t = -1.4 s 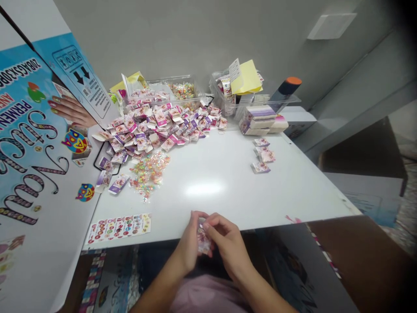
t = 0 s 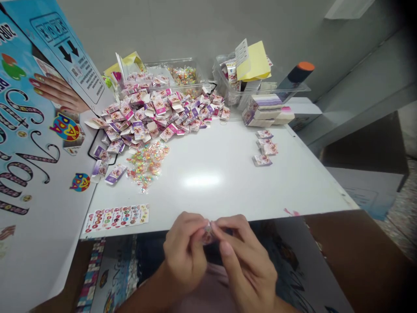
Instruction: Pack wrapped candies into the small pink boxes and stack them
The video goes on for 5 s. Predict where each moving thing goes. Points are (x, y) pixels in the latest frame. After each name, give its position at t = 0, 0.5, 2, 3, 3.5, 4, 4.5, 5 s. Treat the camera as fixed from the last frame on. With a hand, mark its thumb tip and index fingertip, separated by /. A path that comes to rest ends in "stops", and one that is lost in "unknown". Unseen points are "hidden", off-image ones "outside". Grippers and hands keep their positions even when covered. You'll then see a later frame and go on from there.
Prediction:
small pink and purple box: (208, 233) (216, 204) (274, 175) stops
nail sticker strip: (117, 217) (117, 217) (132, 220) (194, 215) (185, 225) (178, 236) (176, 234) (169, 205)
left hand: (197, 228)/(209, 225) (202, 215)/(205, 204) (109, 221)/(115, 216) (193, 219)/(196, 211) (187, 208)/(198, 208) (188, 216)/(190, 225) (182, 214)/(184, 211) (118, 186)/(114, 178)
right hand: (218, 242)/(209, 228) (227, 206)/(225, 195) (173, 210)/(168, 213) (226, 210)/(214, 208) (197, 227)/(199, 207) (187, 231)/(184, 236) (191, 223)/(185, 221) (144, 209)/(138, 197)

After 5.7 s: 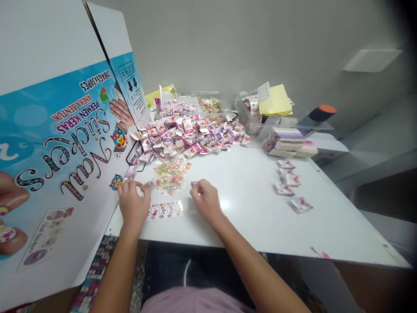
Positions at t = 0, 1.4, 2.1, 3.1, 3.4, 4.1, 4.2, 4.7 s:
small pink and purple box: (146, 186) (203, 230) (207, 234) (212, 231) (211, 237) (217, 238) (218, 238) (222, 235)
nail sticker strip: (195, 185) (208, 220) hidden hidden hidden hidden hidden hidden
left hand: (143, 190)/(143, 189) (213, 240)/(212, 232) (218, 242)/(219, 241) (212, 227)/(218, 237) (207, 220)/(213, 219) (208, 216)/(219, 222) (211, 219)/(218, 222) (220, 225)/(223, 225)
right hand: (193, 188)/(194, 196) (209, 219)/(203, 216) (216, 228)/(215, 231) (216, 236)/(206, 227) (217, 237)/(211, 230) (219, 235)/(215, 237) (221, 239)/(214, 234) (227, 239)/(222, 237)

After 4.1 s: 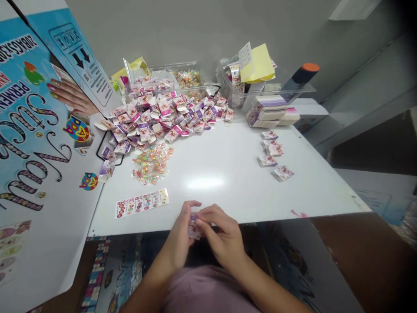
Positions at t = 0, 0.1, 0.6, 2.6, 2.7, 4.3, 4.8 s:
small pink and purple box: (267, 161) (267, 161) (267, 161) (254, 137) (254, 138) (250, 142) (250, 142)
small pink box: (274, 150) (274, 150) (274, 150) (268, 129) (267, 128) (270, 133) (270, 133)
nail sticker strip: (141, 203) (141, 203) (141, 203) (141, 203) (141, 203) (170, 221) (183, 207)
left hand: (186, 204)/(201, 206) (190, 206)/(200, 207) (201, 210)/(205, 209) unknown
right hand: (199, 221)/(194, 224) (201, 225)/(192, 222) (208, 223)/(201, 223) (260, 132)/(267, 126) (253, 136)/(259, 129) (191, 214)/(193, 208) (211, 188)/(209, 178)

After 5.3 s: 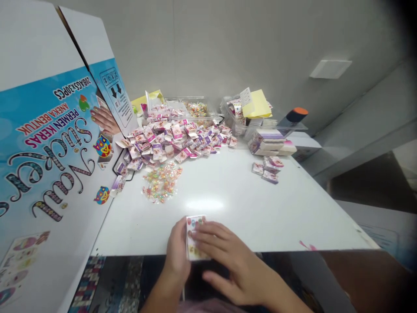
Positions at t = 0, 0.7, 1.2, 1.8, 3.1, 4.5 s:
small pink and purple box: (119, 184) (119, 184) (119, 184) (125, 192) (187, 227) (205, 236)
nail sticker strip: (196, 237) (200, 243) (197, 187) (177, 185) (208, 212) hidden
wrapped candy: hidden hidden hidden (173, 188) (196, 212) hidden
left hand: (190, 215)/(199, 221) (197, 230)/(187, 219) (146, 197)/(139, 192) (146, 190)/(133, 186) (197, 230)/(195, 226) (206, 231)/(213, 232)
right hand: (207, 277)/(191, 249) (207, 263)/(189, 231) (198, 199)/(191, 186) (176, 192)/(171, 191) (199, 212)/(201, 204) (214, 237)/(205, 230)

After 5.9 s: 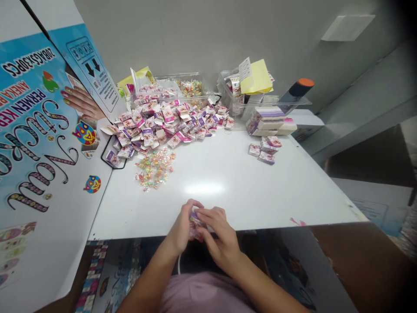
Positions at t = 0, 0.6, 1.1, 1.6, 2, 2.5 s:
small pink and purple box: (197, 223) (200, 224) (257, 163) (261, 155) (256, 160) (256, 160)
left hand: (194, 201)/(202, 209) (202, 206)/(206, 211) (181, 204)/(178, 206) (192, 206)/(191, 205) (150, 171)/(150, 171) (145, 163)/(137, 157)
right hand: (201, 226)/(196, 219) (204, 226)/(209, 227) (268, 173)/(265, 178) (256, 160)/(266, 146) (237, 179)/(242, 167) (222, 193)/(224, 182)

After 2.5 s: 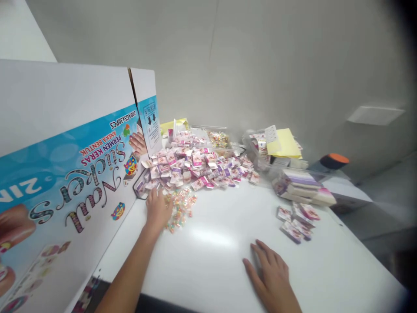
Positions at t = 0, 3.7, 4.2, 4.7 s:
stack of long nail sticker strips: hidden hidden (274, 132) (315, 127)

